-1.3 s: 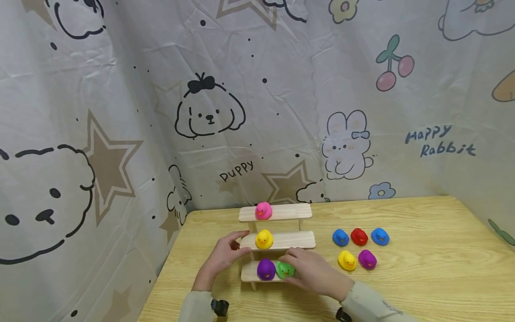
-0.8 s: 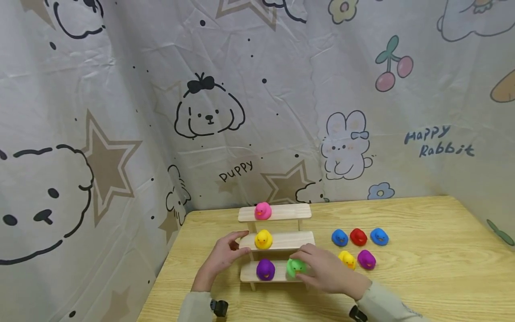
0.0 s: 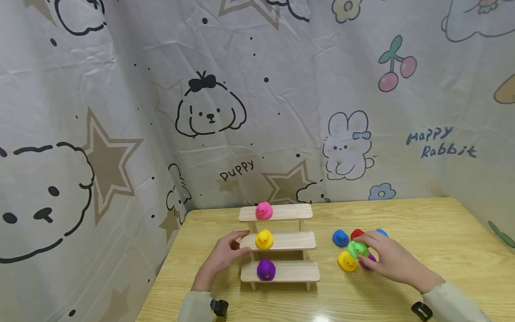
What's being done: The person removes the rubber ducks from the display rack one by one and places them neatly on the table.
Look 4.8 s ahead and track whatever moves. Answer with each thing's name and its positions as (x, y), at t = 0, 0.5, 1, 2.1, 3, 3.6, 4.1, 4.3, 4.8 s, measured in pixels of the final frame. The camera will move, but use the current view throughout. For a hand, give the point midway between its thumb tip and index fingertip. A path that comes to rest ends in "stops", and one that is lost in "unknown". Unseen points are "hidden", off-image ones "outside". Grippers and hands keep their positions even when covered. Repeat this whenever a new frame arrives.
green rubber duck: (358, 250) (380, 250) (386, 256) (387, 258) hidden hidden hidden (389, 258) (389, 258)
right hand: (353, 249) (374, 247) (379, 254) (381, 258) (356, 244) (322, 231) (297, 224) (289, 219) (271, 210)

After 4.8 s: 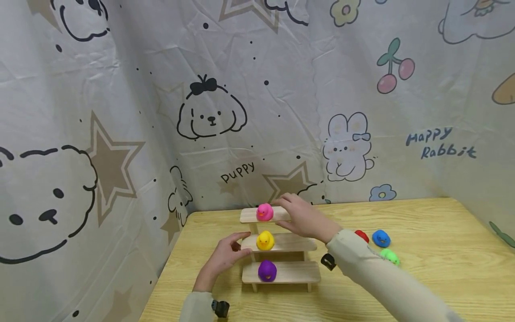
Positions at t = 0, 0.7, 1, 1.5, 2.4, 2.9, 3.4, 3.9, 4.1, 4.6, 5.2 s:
pink rubber duck: (265, 213) (265, 212) (265, 212) (267, 213) (329, 226) (348, 259) (355, 275) (357, 284) stops
right hand: (272, 212) (262, 211) (261, 211) (264, 212) (325, 226) (343, 255) (350, 274) (351, 282) stops

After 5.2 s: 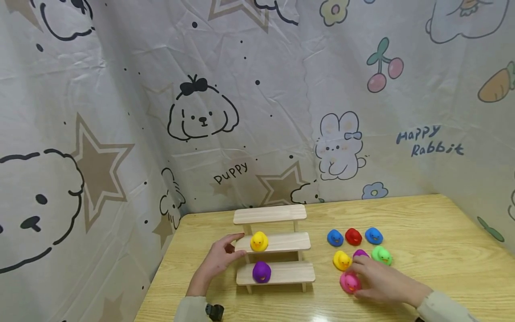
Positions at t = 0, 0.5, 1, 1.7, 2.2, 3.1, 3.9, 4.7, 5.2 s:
yellow rubber duck: (259, 242) (259, 242) (259, 242) (259, 242) (259, 242) (262, 243) (300, 245) (341, 250) (364, 261)
right hand: (346, 281) (342, 265) (320, 251) (283, 240) (263, 241) (259, 241) (296, 244) (337, 249) (359, 262)

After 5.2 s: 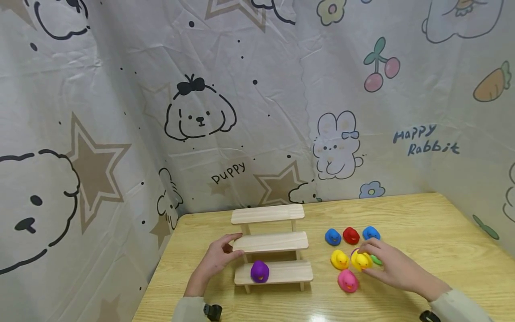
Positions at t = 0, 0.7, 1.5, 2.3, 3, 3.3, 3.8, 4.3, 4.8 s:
yellow rubber duck: (361, 260) (371, 277) stops
right hand: (356, 260) (365, 275) (363, 278) (362, 274) (336, 264) (319, 263) (296, 266) (273, 268) (262, 269)

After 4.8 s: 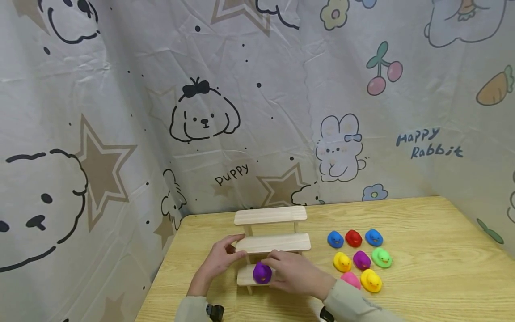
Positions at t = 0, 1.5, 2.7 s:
dark purple rubber duck: (262, 274) (269, 276) (343, 262)
right hand: (264, 270) (266, 275) (338, 262)

